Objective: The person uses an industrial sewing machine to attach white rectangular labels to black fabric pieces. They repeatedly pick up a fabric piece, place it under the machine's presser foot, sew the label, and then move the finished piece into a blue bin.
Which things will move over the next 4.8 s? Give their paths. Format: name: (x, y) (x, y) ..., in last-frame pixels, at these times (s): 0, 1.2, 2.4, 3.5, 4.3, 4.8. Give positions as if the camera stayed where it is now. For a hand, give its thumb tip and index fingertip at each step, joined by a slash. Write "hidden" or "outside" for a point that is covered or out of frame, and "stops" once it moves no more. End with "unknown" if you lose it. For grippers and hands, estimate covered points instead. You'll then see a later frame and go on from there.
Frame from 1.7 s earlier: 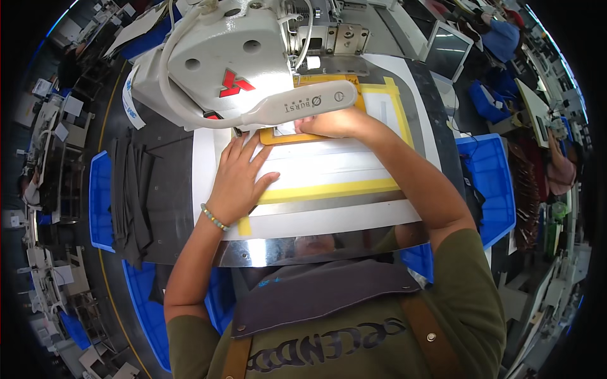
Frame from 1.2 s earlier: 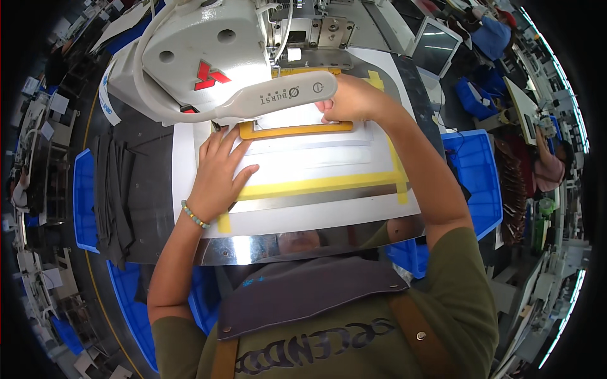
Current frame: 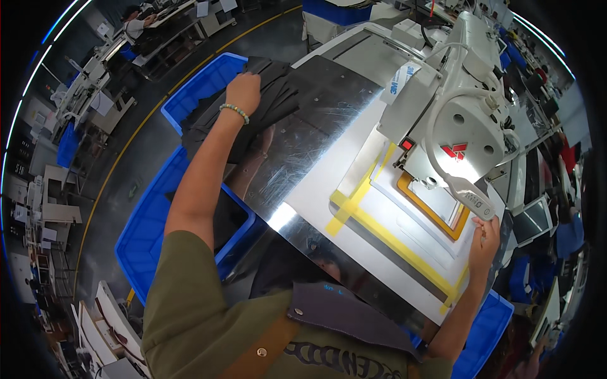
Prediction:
black fabric panel: (254, 95) (322, 138) (418, 196) (428, 200) stops
left hand: (256, 87)/(254, 84) (298, 171)/(309, 162) (365, 182)/(368, 181) (354, 173)/(363, 172) (357, 191)/(369, 177) (343, 172)/(358, 162)
right hand: (481, 227)/(477, 218) (394, 227)/(387, 210) (448, 255)/(449, 252) (461, 268)/(464, 256) (442, 272)/(455, 252) (500, 290)/(508, 286)

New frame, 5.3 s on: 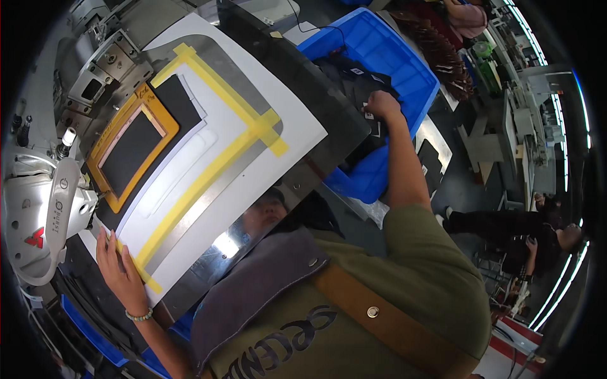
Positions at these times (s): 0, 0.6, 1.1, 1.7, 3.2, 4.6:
small black patch with white label: (368, 112) (374, 113) (373, 104) (165, 94) (125, 160) (127, 166)
left hand: (119, 250)/(110, 233) (122, 249)/(113, 230) (122, 250)/(113, 229) (108, 222)/(104, 222) (109, 196)/(105, 186) (110, 194)/(105, 182)
right hand: (366, 110)/(370, 105) (379, 115)/(374, 117) (382, 117)/(382, 118) (177, 76)/(174, 75) (142, 171)/(130, 188) (133, 159)/(123, 168)

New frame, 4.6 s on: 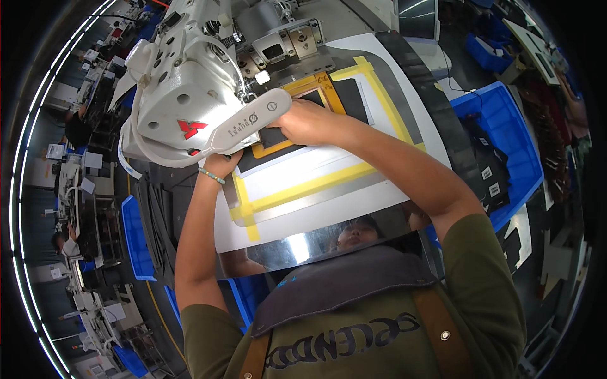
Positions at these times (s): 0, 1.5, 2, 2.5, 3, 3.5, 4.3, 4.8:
black fabric panel: (311, 99) (293, 157) (294, 156) (289, 157) (263, 163) (250, 172) (250, 172) (246, 166)
small black patch with white label: (275, 131) (302, 150) (304, 148) (295, 151) (269, 157) (254, 164) (249, 167) (246, 157)
left hand: (239, 145)/(240, 133) (308, 176)/(315, 151) (313, 176)/(317, 152) (318, 173)/(318, 147) (298, 174)/(295, 150) (276, 172)/(277, 155) (271, 189)/(277, 174) (268, 182)/(274, 168)
right hand: (285, 128)/(270, 130) (337, 146)/(328, 131) (337, 139)/(334, 136) (333, 139)/(329, 134) (310, 147)/(303, 142) (300, 151)/(299, 148) (303, 180)/(292, 179) (302, 179)/(291, 178)

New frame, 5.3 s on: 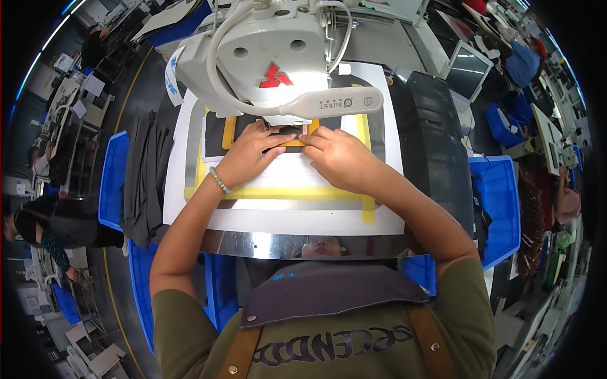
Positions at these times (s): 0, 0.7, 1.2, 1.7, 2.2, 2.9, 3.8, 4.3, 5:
black fabric panel: (273, 131) (274, 133) (272, 134) (318, 132) (342, 147) (145, 263) hidden hidden hidden
small black patch with white label: (274, 126) (267, 126) (267, 126) (267, 126) (344, 149) (127, 267) (169, 270) stops
white backing sheet: hidden hidden hidden hidden hidden hidden (314, 170) (332, 165) (325, 167)
left hand: (283, 151)/(294, 138) (219, 108)/(218, 103) (209, 138)/(208, 129) (276, 178)/(282, 170) (360, 168)/(382, 178) (130, 275)/(122, 271) (274, 187)/(282, 171) (299, 171)/(306, 160) (307, 182)/(314, 163)
right hand: (317, 161)/(309, 155) (331, 110)/(331, 98) (325, 137)/(319, 135) (374, 142)/(376, 137) (389, 167)/(391, 159) (397, 170)/(390, 168) (343, 171)/(343, 163) (373, 167)/(372, 167) (338, 168)/(342, 166)

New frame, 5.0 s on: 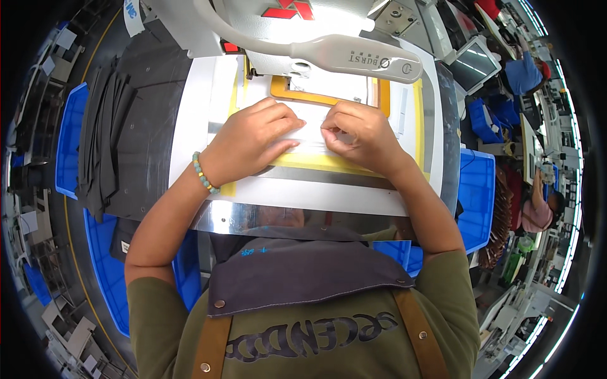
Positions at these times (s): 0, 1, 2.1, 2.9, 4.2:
white backing sheet: (313, 131) (371, 47) (319, 89) (321, 89) (335, 86)
left hand: (290, 146)/(302, 125) (294, 148)/(297, 140) (272, 131)/(267, 100) (272, 131)/(267, 100) (95, 112)/(93, 114)
right hand: (328, 134)/(332, 132) (394, 64)/(384, 59) (329, 99)/(333, 83) (365, 102)/(362, 102) (403, 115)/(395, 117)

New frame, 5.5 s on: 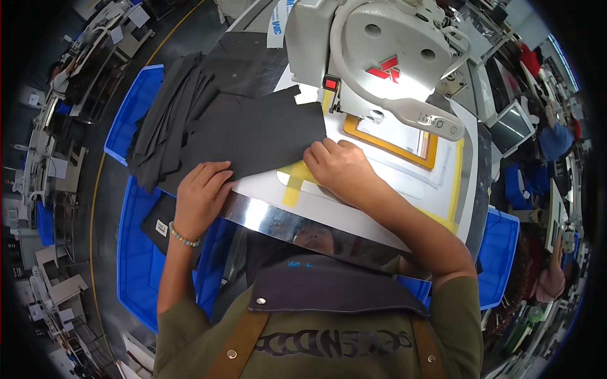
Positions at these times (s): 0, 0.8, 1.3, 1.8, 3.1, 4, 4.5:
black fabric panel: (254, 133) (373, 135) (385, 135) stops
small black patch with white label: hidden hidden hidden hidden (487, 273) (460, 271) (502, 234)
left hand: (228, 185)/(229, 173) (300, 146)/(309, 141) (309, 140)/(316, 134) (305, 140)/(316, 132) (288, 143)/(295, 125) (290, 144)/(298, 129) (267, 135)/(276, 119)
right hand: (322, 166)/(318, 158) (432, 187)/(430, 180) (435, 188)/(434, 180) (435, 191)/(433, 181) (469, 193)/(473, 182) (461, 270)/(462, 268) (505, 236)/(507, 235)

